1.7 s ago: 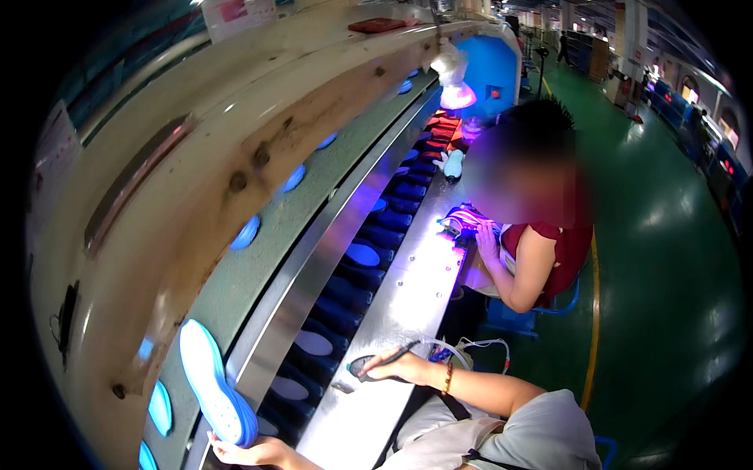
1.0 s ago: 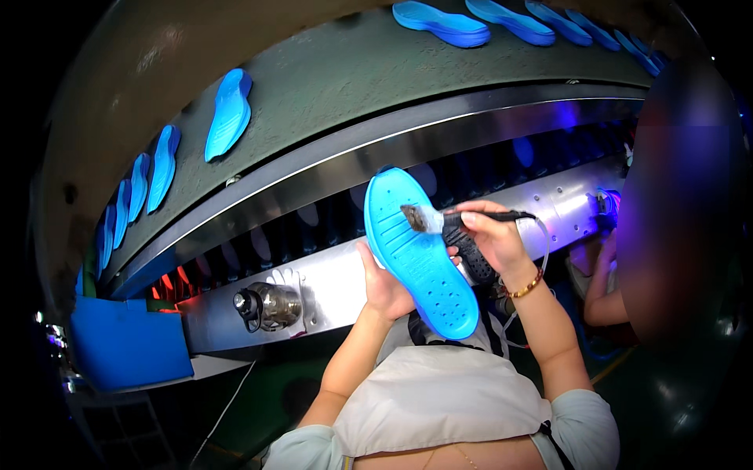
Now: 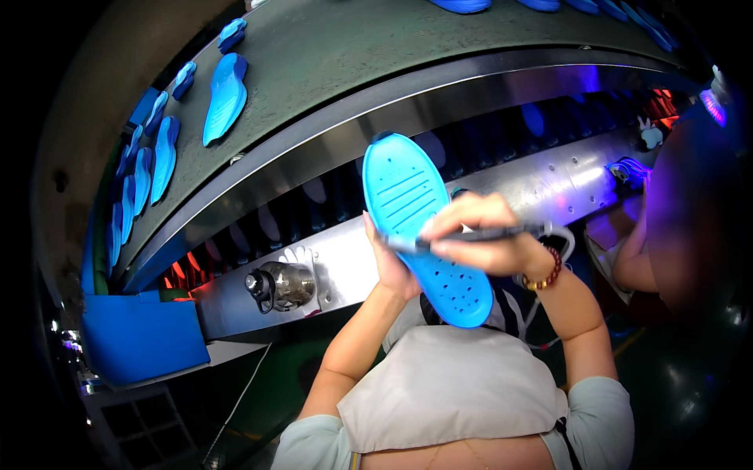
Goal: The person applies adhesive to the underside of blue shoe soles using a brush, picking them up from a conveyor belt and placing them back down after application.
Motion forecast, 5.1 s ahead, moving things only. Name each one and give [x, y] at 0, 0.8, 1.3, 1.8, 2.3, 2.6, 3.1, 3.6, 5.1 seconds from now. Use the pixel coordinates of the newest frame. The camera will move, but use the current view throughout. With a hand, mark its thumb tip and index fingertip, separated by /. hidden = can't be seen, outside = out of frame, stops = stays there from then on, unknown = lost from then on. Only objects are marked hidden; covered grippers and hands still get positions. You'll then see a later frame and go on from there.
blue shoe sole: [424, 229] [358, 200] [360, 182] [444, 170] [448, 228] [443, 232] [402, 217] [400, 219] [410, 139]
black-handled glue brush with tube: [461, 237] [475, 253] [490, 239] [487, 250] [520, 251] [516, 223] [524, 251] [488, 302] [502, 232]
left hand: [361, 216]/[418, 193] [294, 219]/[369, 162] [283, 195]/[369, 142] [385, 207]/[415, 188] [410, 209]/[434, 223] [391, 211]/[416, 221] [318, 196]/[366, 194] [342, 201]/[399, 178] [368, 177]/[398, 150]
right hand: [444, 252]/[437, 238] [464, 272]/[456, 260] [488, 252]/[477, 238] [476, 281]/[462, 268] [505, 274]/[489, 265] [508, 252]/[495, 240] [518, 266]/[507, 247] [476, 296]/[468, 289] [492, 247]/[486, 231]

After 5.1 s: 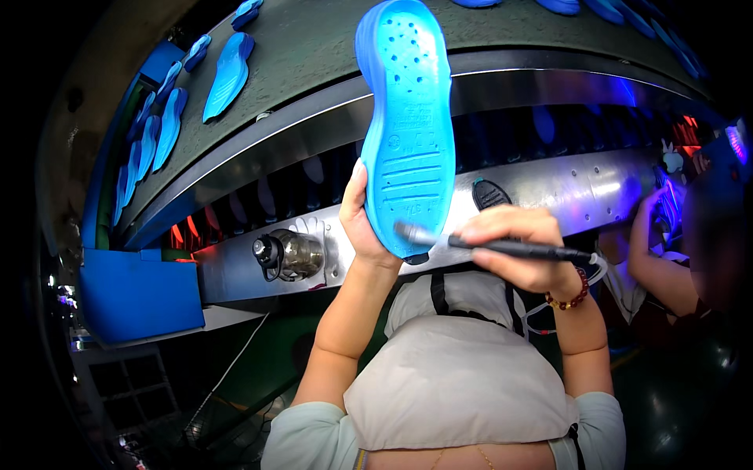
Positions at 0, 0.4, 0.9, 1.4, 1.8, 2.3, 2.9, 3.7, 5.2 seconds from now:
blue shoe sole: [408, 132] [436, 140] [478, 215] [462, 209] [467, 191] [461, 196] [446, 188] [301, 34] [301, 34]
black-handled glue brush with tube: [492, 244] [503, 281] [527, 269] [541, 221] [491, 192] [508, 162] [480, 227] [572, 204] [543, 165]
blue shoe sole: [475, 2] [475, 2] [475, 2] [475, 2] [475, 2] [475, 2] [475, 2] outside [526, 185]
left hand: [361, 166]/[397, 140] [384, 151]/[424, 143] [451, 185]/[464, 196] [430, 190]/[441, 195] [454, 191]/[462, 179] [441, 196]/[450, 188] [419, 189]/[438, 192] outside [447, 158]/[519, 170]
right hand: [479, 258]/[474, 241] [489, 288]/[482, 277] [516, 274]/[498, 267] [531, 237]/[519, 226] [473, 198]/[476, 203] [494, 154]/[494, 166] [476, 226]/[469, 217] [575, 209]/[568, 194] [547, 166]/[537, 154]

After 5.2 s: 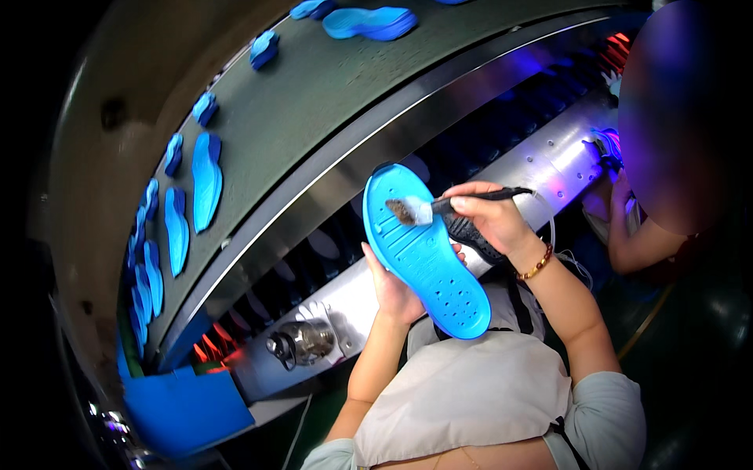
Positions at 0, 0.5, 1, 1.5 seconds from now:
black-handled glue brush with tube: [453, 203] [418, 262] [431, 267] [446, 258]
blue shoe sole: [424, 250] [405, 258] [408, 269] [357, 263]
left hand: [360, 245]/[433, 221] [351, 263]/[391, 229] [353, 265]/[400, 234] [307, 286]/[365, 228]
right hand: [457, 204]/[444, 194] [411, 266]/[404, 255] [426, 279]/[415, 268] [442, 289]/[427, 277]

